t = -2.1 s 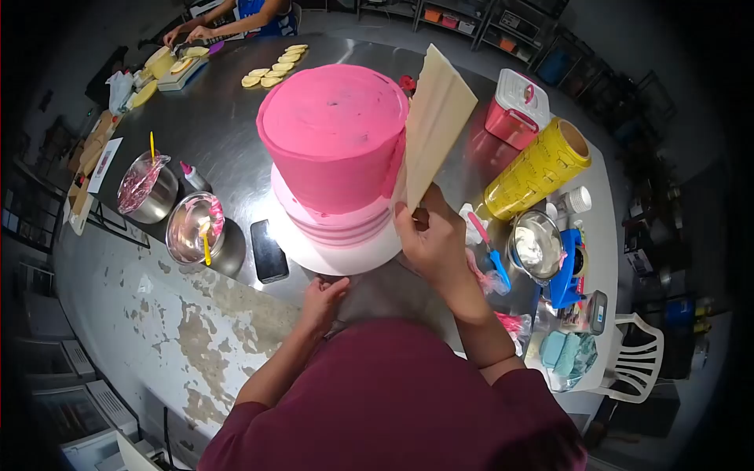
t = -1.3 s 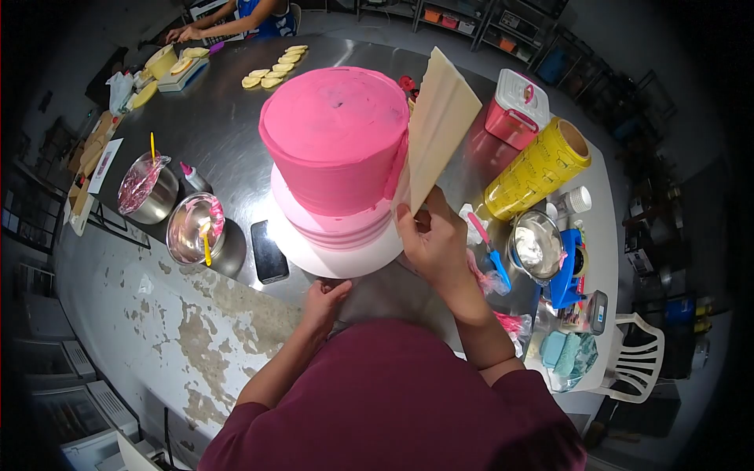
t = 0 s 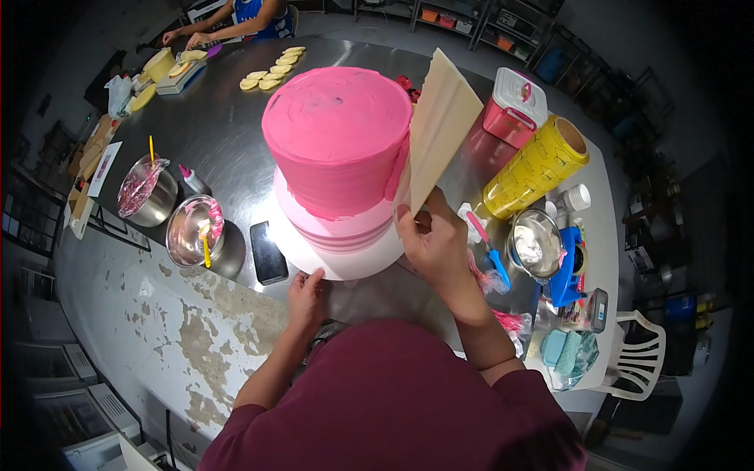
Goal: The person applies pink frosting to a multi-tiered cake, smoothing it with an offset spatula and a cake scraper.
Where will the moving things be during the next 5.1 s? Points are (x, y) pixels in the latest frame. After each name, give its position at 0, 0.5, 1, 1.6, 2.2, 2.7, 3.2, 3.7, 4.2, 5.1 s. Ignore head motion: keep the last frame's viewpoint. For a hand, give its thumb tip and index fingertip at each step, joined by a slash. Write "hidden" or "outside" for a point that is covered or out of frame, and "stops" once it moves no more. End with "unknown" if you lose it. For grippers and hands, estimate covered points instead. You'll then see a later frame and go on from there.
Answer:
left hand: (320, 270)/(317, 273) (328, 273)/(324, 264) (342, 278)/(339, 275) (325, 272)/(318, 265) (310, 261)/(306, 255) (345, 279)/(341, 275) (323, 269)/(317, 265) (317, 267)/(312, 265) (354, 284)/(346, 280) (349, 282)/(344, 277)
right hand: (409, 215)/(415, 179) (406, 208)/(414, 191) (405, 207)/(413, 190) (402, 206)/(411, 188) (399, 206)/(408, 184) (397, 207)/(407, 183) (397, 207)/(407, 182) (398, 206)/(407, 184) (401, 206)/(410, 187) (405, 207)/(416, 183)

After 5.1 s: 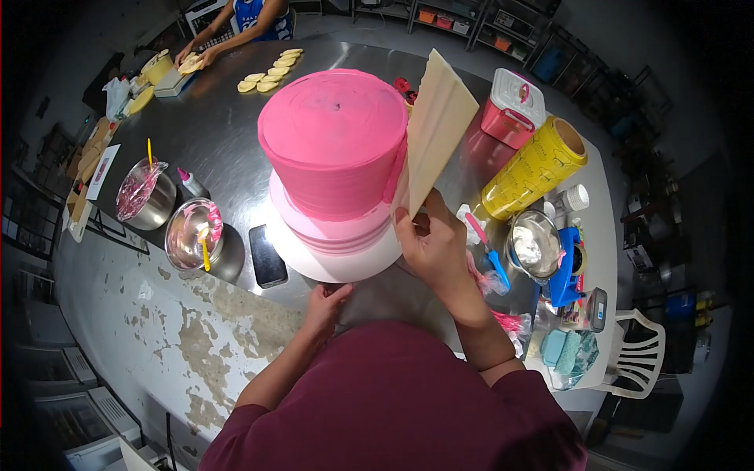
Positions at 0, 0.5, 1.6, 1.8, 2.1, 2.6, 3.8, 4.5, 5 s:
cream plastic cake scraper: (437, 128) (439, 129) (559, 259) (564, 262) (562, 258) (559, 253) (556, 250) (550, 250) (548, 251)
left hand: (347, 285)/(342, 280) (330, 275)/(323, 266) (310, 277)/(314, 271) (333, 279)/(338, 277) (343, 276)/(345, 278) (337, 275)/(321, 273) (344, 274)/(319, 276) (309, 271)/(297, 265) (286, 265)/(280, 259)
right hand: (403, 211)/(414, 187) (406, 213)/(415, 193) (539, 290)/(546, 271) (548, 291)/(551, 272) (547, 286)/(550, 268) (545, 280)/(548, 264) (542, 277)/(543, 259) (536, 279)/(537, 261) (533, 282)/(535, 264)

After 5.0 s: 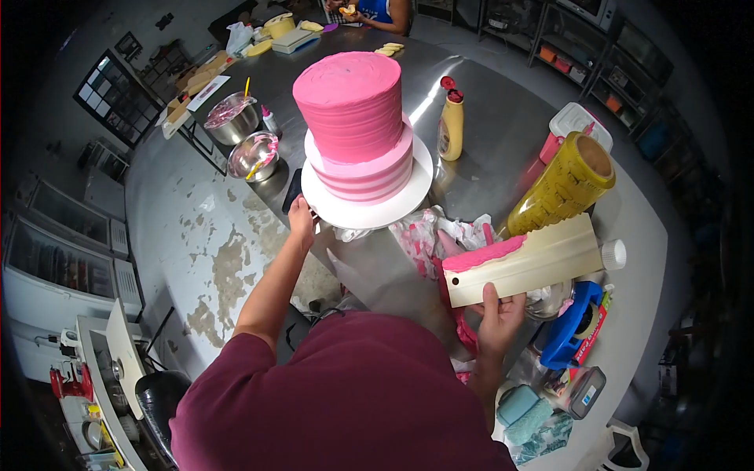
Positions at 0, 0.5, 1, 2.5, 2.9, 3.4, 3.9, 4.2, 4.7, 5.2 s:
cream plastic cake scraper: (523, 261) (522, 260) (521, 260) (519, 263) (504, 271) (441, 279) (380, 273) (369, 268) (365, 266) (422, 258)
blue-handled offset spatula: hidden hidden hidden hidden hidden (498, 260) (499, 264) (492, 261) (502, 255) (545, 260)
left hand: (303, 197)/(304, 194) (319, 212)/(313, 205) (318, 210)/(311, 205) (328, 212)/(316, 206) (321, 213)/(307, 208) (411, 293)/(420, 282) (352, 264)/(367, 257) (339, 259)/(353, 251) (338, 254)/(345, 243) (432, 227)/(440, 230)
right hand: (492, 286)/(504, 271) (490, 286)/(503, 268) (491, 285)/(500, 271) (488, 286)/(499, 272) (474, 288)/(482, 278) (421, 286)/(424, 276) (485, 293)/(492, 280) (489, 281)/(502, 274) (498, 274)/(507, 267) (553, 279)/(560, 261)

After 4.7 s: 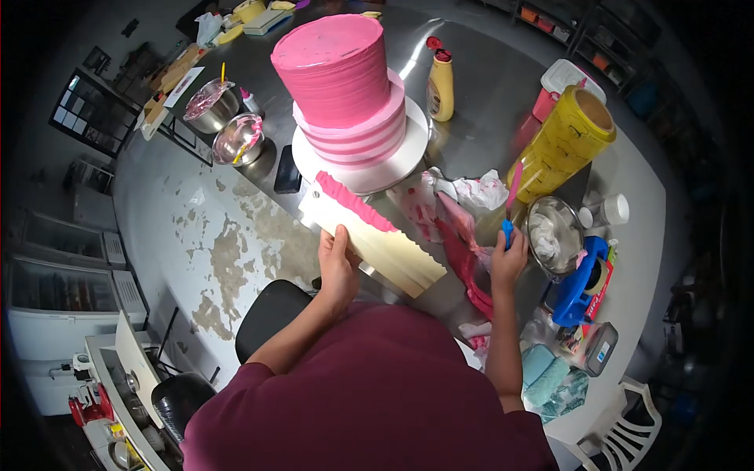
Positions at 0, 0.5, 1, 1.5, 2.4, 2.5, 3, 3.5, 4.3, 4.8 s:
cream plastic cake scraper: (370, 235) (432, 220) (421, 215) (418, 210) (272, 208) (269, 201) (287, 184) (292, 184) (298, 184) (299, 185)
blue-handled offset spatula: (510, 212) (562, 213) (552, 221) (511, 253) (476, 90) (409, 37) (234, 32) (223, 36) (213, 46) (214, 52)
left hand: (340, 226)/(346, 214) (440, 186)/(448, 189) (437, 178)/(443, 181) (441, 166)/(446, 174) (253, 189)/(265, 184) (250, 186)/(260, 179) (274, 168)/(283, 167) (283, 171)/(285, 171) (287, 173)/(288, 171) (287, 172)/(291, 169)
right hand: (505, 233)/(514, 225) (568, 233)/(572, 215) (560, 241)/(566, 222) (523, 261)/(524, 244) (523, 130)/(514, 116) (471, 55)/(459, 42) outside/(221, 1) (206, 14)/(199, 18) (194, 24)/(187, 29) (201, 28)/(194, 30)

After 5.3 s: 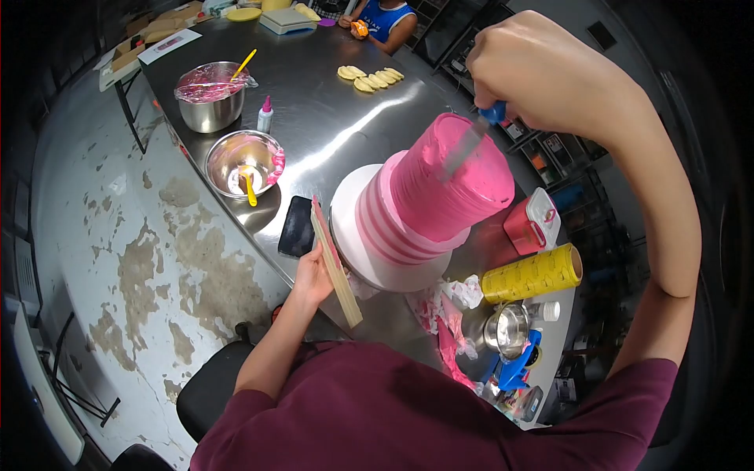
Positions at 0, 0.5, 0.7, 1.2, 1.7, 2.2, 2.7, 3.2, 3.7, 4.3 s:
blue-handled offset spatula: (476, 133) (464, 123) (459, 104) (467, 122) (465, 115) (461, 121) (485, 142) (499, 147) (493, 117) (482, 143)
right hand: (512, 93)/(503, 93) (503, 103)/(494, 96) (507, 90)/(498, 80) (510, 101)/(503, 92) (506, 92)/(492, 81) (507, 94)/(507, 86) (523, 116)/(509, 105) (538, 122)/(539, 115) (549, 108)/(545, 98) (534, 113)/(529, 105)

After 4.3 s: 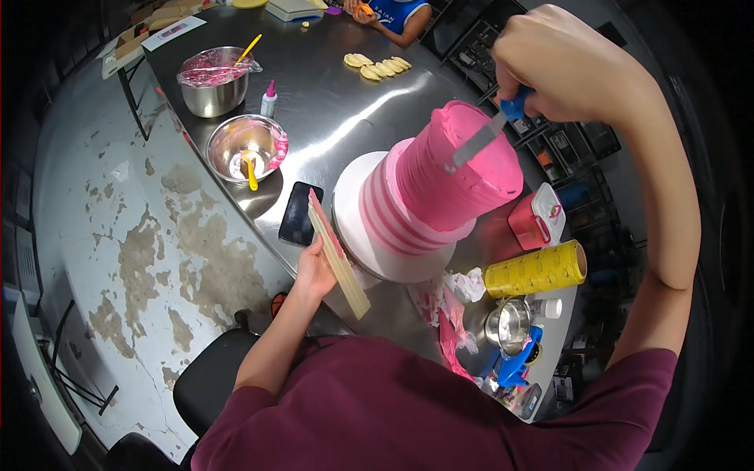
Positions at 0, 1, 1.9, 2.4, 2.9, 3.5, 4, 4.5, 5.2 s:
cream plastic cake scraper: (337, 256) (336, 254) (335, 253) (335, 254) (332, 250) (328, 243) (332, 256) (339, 257) (341, 261)
blue-handled offset spatula: (494, 127) (478, 84) (484, 119) (498, 132) (510, 125) (501, 120) (489, 87) (499, 150) (474, 108)
left hand: (317, 234)/(332, 236) (315, 233)/(328, 237) (314, 232)/(329, 237) (314, 233)/(328, 239) (313, 228)/(326, 227) (307, 222)/(324, 222) (312, 234)/(331, 235) (315, 236)/(331, 238) (316, 241)/(335, 240)
right hand: (549, 98)/(543, 90) (524, 68)/(519, 54) (533, 90)/(534, 82) (546, 100)/(552, 98) (570, 107)/(568, 103) (552, 100)/(556, 91) (533, 83)/(527, 68) (535, 178)/(533, 155) (528, 104)/(513, 88)

